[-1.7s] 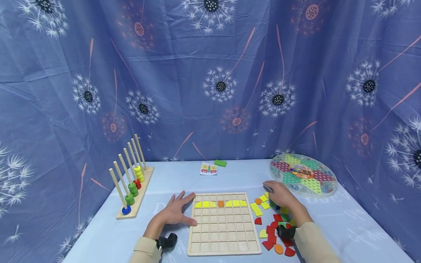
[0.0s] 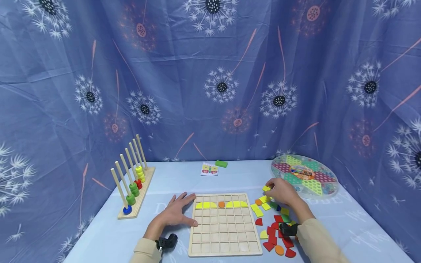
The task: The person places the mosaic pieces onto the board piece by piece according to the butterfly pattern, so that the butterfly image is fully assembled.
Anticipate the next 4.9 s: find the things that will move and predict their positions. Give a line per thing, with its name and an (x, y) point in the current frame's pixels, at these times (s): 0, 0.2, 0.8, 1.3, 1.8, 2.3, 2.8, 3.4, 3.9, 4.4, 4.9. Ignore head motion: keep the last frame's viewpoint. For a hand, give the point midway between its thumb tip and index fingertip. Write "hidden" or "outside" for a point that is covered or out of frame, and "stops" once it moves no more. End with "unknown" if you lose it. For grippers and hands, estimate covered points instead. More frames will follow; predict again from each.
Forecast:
yellow square tile: (266, 188) (256, 189) (227, 201) (209, 207) (198, 212) stops
right hand: (266, 193) (256, 193) (229, 204) (210, 210) (200, 215) (200, 216) (200, 215) (224, 204) (253, 200) (255, 205) (249, 202)

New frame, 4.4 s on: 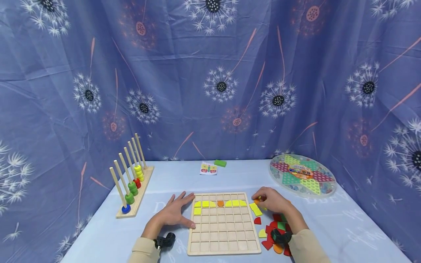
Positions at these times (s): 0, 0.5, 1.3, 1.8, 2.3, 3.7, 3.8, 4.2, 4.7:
orange round tile: (257, 201) (250, 198) (216, 204) (205, 209) stops
yellow square tile: (254, 207) (254, 207) (254, 207) (254, 207) (254, 207) (253, 203) (253, 202) (247, 200) (227, 204)
right hand: (254, 204) (248, 201) (214, 210) (202, 215) (212, 213) (254, 207) (254, 206) (246, 203) (226, 209)

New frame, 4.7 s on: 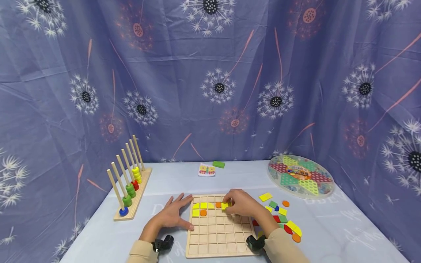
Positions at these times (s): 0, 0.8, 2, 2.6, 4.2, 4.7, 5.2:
yellow square tile: (225, 206) (212, 212) stops
green square tile: (273, 205) (273, 205) (273, 205) hidden (274, 201) (253, 199) (228, 206)
right hand: (225, 210) (211, 216) (234, 203) (264, 205) (276, 205) (254, 202) (229, 210)

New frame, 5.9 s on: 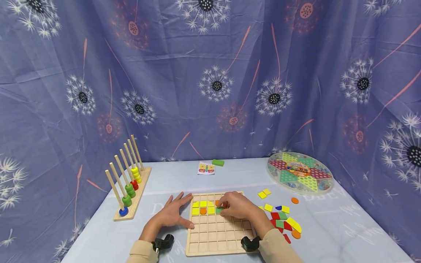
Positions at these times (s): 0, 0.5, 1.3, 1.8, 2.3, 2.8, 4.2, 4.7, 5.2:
yellow square tile: (262, 195) (262, 195) (262, 195) (260, 196) (259, 197) (243, 201) (227, 210) stops
right hand: (219, 214) (239, 198) (264, 198) (262, 199) (259, 200) (243, 204) (230, 213) (255, 203) (287, 201)

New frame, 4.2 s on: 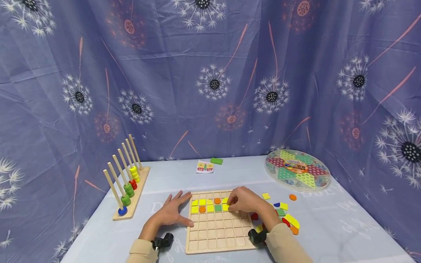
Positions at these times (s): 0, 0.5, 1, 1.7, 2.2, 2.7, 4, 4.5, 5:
orange round tile: (293, 197) (293, 197) (292, 198) (292, 199) (283, 196) (250, 194) (233, 206) stops
right hand: (229, 210) (254, 200) (285, 198) (292, 203) (282, 200) (249, 198) (233, 208) (251, 196) (259, 209)

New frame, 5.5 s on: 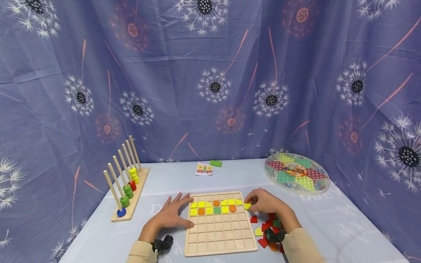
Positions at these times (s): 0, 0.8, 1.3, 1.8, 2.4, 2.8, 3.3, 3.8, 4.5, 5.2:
yellow quarter-circle tile: (259, 232) (259, 232) (259, 232) (259, 232) (259, 232) (259, 232) (258, 231) (259, 224) (258, 219) (219, 212)
right hand: (248, 210) (240, 210) (253, 191) (268, 194) (261, 199) (259, 226) (259, 234) (257, 230) (257, 224) (218, 215)

